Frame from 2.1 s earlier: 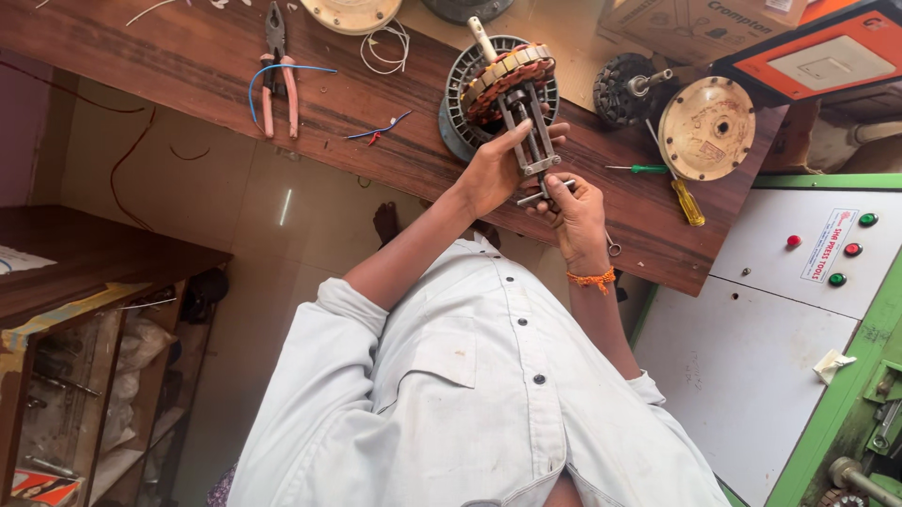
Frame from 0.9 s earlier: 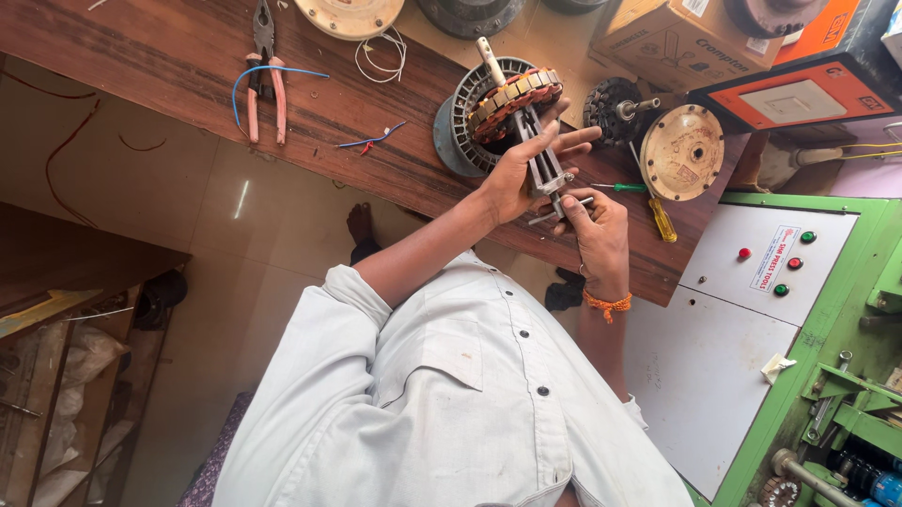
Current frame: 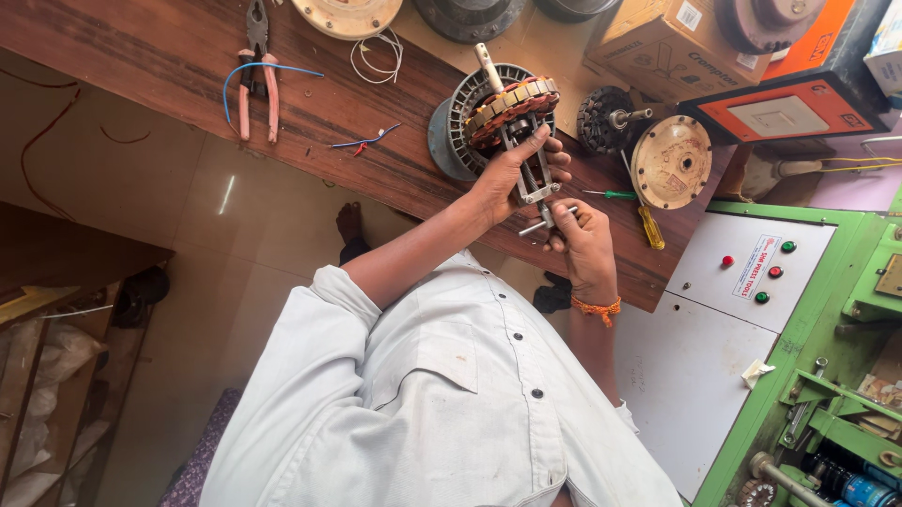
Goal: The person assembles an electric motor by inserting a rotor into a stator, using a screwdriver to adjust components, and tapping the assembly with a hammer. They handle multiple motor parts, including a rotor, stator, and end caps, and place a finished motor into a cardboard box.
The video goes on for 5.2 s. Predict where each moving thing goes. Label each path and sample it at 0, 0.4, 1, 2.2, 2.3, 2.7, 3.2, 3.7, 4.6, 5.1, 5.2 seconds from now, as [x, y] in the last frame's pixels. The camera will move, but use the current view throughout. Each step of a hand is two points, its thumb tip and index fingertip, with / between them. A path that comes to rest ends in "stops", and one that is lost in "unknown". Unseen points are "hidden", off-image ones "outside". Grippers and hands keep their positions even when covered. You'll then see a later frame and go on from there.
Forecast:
steel bearing puller with T-handle: [533, 175] [529, 179] [524, 184] [530, 192] stops
left hand: [542, 128]/[554, 148] [541, 126]/[547, 151] [539, 159]/[546, 155] [485, 134]/[485, 87] [483, 139]/[476, 88] [373, 100]/[385, 87] [372, 254]/[360, 246] [254, 432]/[250, 435] outside [5, 353]/[4, 359] [28, 362]/[25, 367]
right hand: [560, 204]/[547, 209] [562, 207]/[541, 217] [542, 213]/[526, 213] [518, 195]/[542, 175] [533, 194]/[548, 180] [549, 227]/[545, 220] [524, 203]/[516, 200] [423, 259]/[417, 258] outside [185, 456]/[180, 451] [233, 428]/[226, 421]

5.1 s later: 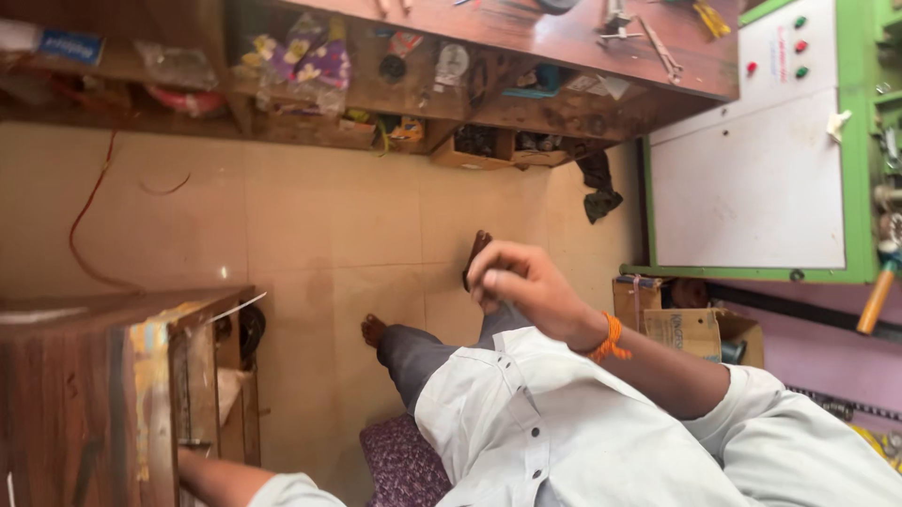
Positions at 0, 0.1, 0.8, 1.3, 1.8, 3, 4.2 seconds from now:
grey metal block: hidden hidden [459, 277] [715, 183] [748, 121] outside outside
blue-headed hammer with wooden handle: [888, 265] [888, 265] [888, 265] [888, 265] outside [807, 130] outside
left hand: [149, 412]/[146, 425] [177, 412]/[173, 424] [454, 278]/[439, 275] [723, 168]/[711, 183] [751, 118]/[751, 121] outside outside
right hand: [486, 279]/[475, 282] [509, 246]/[498, 245] [548, 264]/[537, 233] [729, 222]/[713, 206] [872, 281]/[875, 287] [776, 150]/[771, 154] outside

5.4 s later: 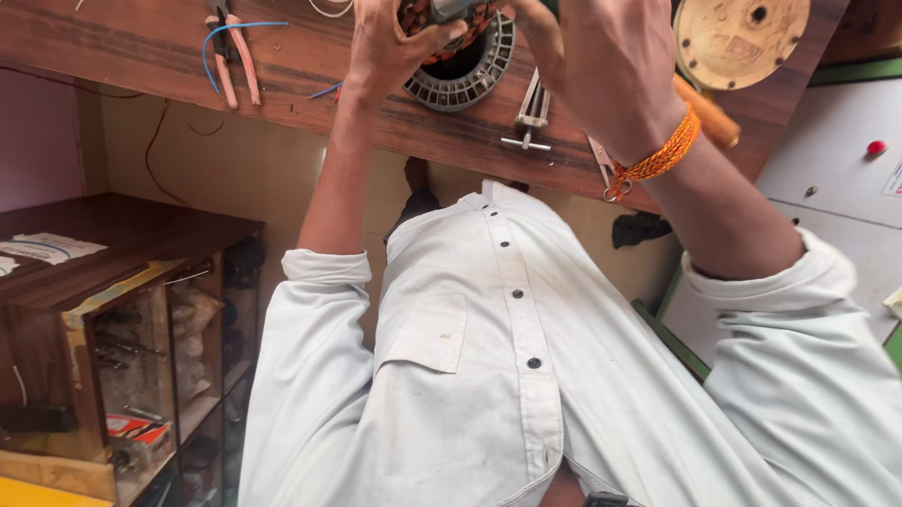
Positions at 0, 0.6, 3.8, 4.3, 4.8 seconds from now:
copper-wound fan stator with shaft: [454, 23] [461, 3] hidden hidden [513, 65]
grey metal block: [454, 8] [471, 1] hidden hidden [506, 57]
blue-headed hammer with wooden handle: [620, 35] [538, 37] [616, 81] [678, 207] [662, 136]
left hand: [458, 29]/outside [484, 14]/outside unknown
right hand: [521, 9]/outside [541, 67]/[567, 46] [593, 123]/[601, 105] [592, 148]/[649, 116] [648, 155]/[728, 127]

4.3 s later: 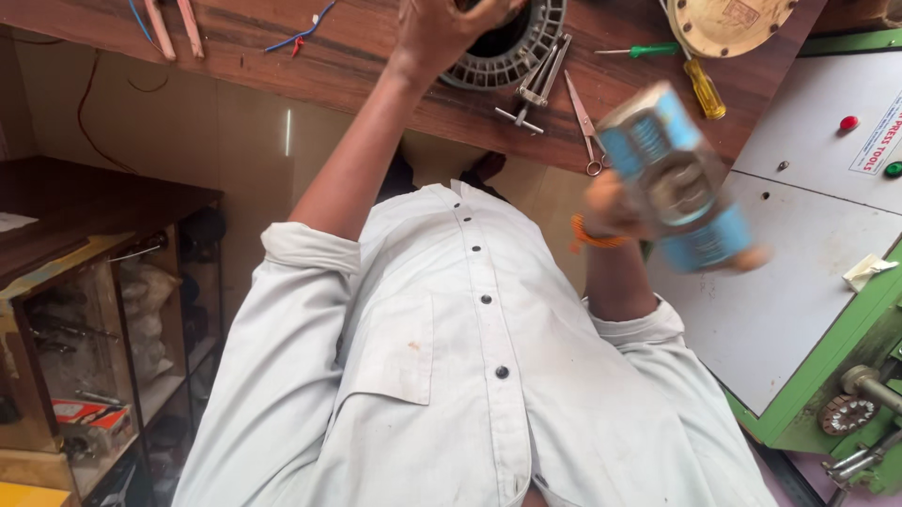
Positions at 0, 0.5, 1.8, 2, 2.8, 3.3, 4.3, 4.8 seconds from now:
copper-wound fan stator with shaft: hidden [496, 11] outside outside outside outside outside outside
grey metal block: hidden [489, 0] outside outside outside outside outside outside
blue-headed hammer with wooden handle: [668, 180] [659, 101] [623, 150] [626, 149] [617, 145] [616, 144] outside [703, 27]
right hand: [580, 112]/[645, 77] [642, 121]/[731, 92] [618, 160]/[673, 139] [621, 160]/[675, 140] [614, 158]/[665, 135] [603, 153]/[670, 119] [615, 18]/outside [639, 46]/outside

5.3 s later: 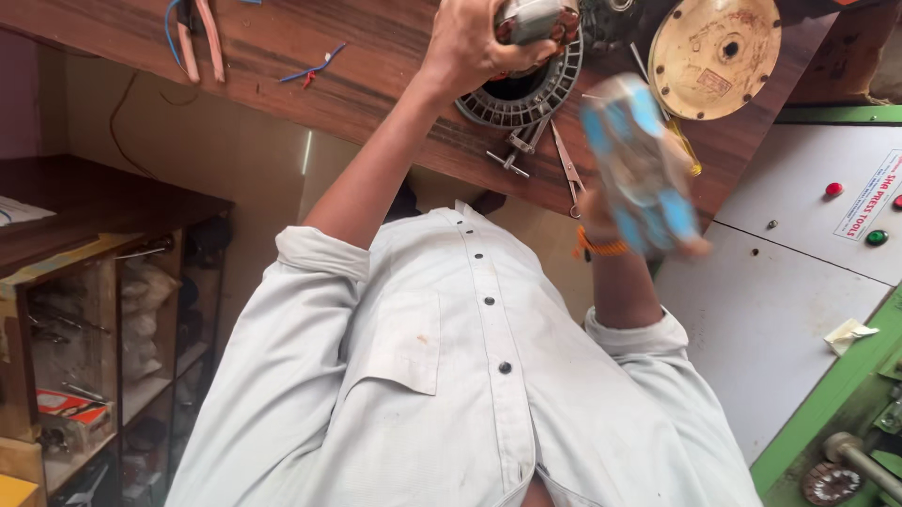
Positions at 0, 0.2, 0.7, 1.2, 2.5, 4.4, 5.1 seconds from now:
copper-wound fan stator with shaft: [526, 27] [519, 29] outside [514, 5] [533, 33] [514, 53] [529, 28]
grey metal block: [493, 24] [474, 28] [469, 31] [487, 16] [503, 52] hidden [498, 35]
blue-headed hammer with wooden handle: [638, 166] [636, 64] [646, 157] [633, 181] [597, 268] [617, 70] [635, 170]
right hand: [613, 94]/[667, 63] [604, 103]/[696, 85] [626, 173]/[713, 164] [614, 194]/[689, 187] [566, 209]/[604, 190] [589, 122]/[658, 96] [619, 181]/[700, 180]

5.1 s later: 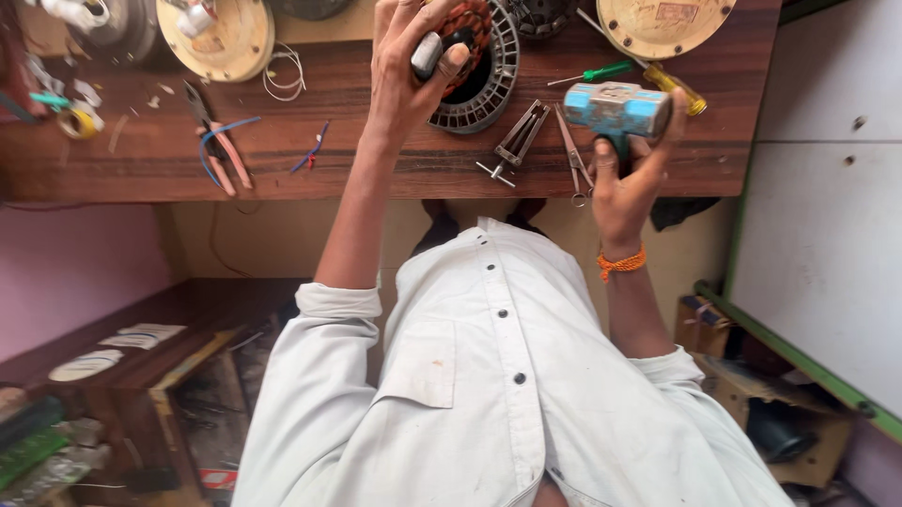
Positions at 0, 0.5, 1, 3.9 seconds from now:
copper-wound fan stator with shaft: [462, 35] [446, 59] [445, 68] [466, 75]
grey metal block: [427, 55] [434, 21] [435, 21] [323, 71]
blue-headed hammer with wooden handle: [616, 118] [663, 144] [657, 154] [647, 121]
left hand: [473, 55]/outside [463, 64]/outside [466, 24]/[439, 25] [275, 40]/[291, 50]
right hand: [601, 136]/[683, 102] [642, 165]/[726, 140] [641, 172]/[713, 139] [553, 169]/[545, 154]

